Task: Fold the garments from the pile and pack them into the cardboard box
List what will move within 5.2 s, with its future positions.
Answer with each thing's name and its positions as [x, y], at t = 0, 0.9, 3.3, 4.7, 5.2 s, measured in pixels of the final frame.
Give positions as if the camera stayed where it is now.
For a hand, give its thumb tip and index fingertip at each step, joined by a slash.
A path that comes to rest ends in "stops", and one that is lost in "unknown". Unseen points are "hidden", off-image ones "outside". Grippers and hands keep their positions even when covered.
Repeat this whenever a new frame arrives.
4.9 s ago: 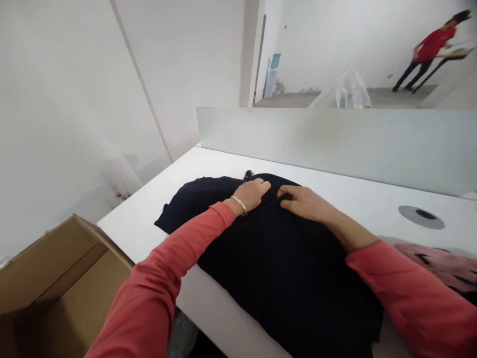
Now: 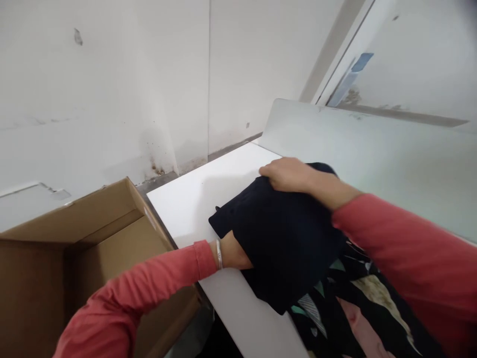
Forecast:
navy blue garment: [279, 234] [277, 229] [94, 273] [127, 332] [127, 332]
black floral garment: [354, 308] [354, 308] [354, 308] [354, 308] [323, 263]
left hand: [269, 243]/[269, 235] [268, 234]/[262, 207] [48, 301]/[44, 287] unknown
right hand: [272, 179]/[266, 182] [267, 191]/[263, 180] unknown

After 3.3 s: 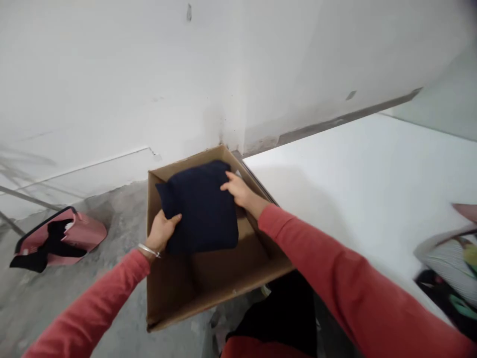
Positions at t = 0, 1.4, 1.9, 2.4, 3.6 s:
navy blue garment: [200, 209] [253, 248] stops
black floral garment: [451, 278] [451, 278] [456, 275] [454, 281] [404, 265]

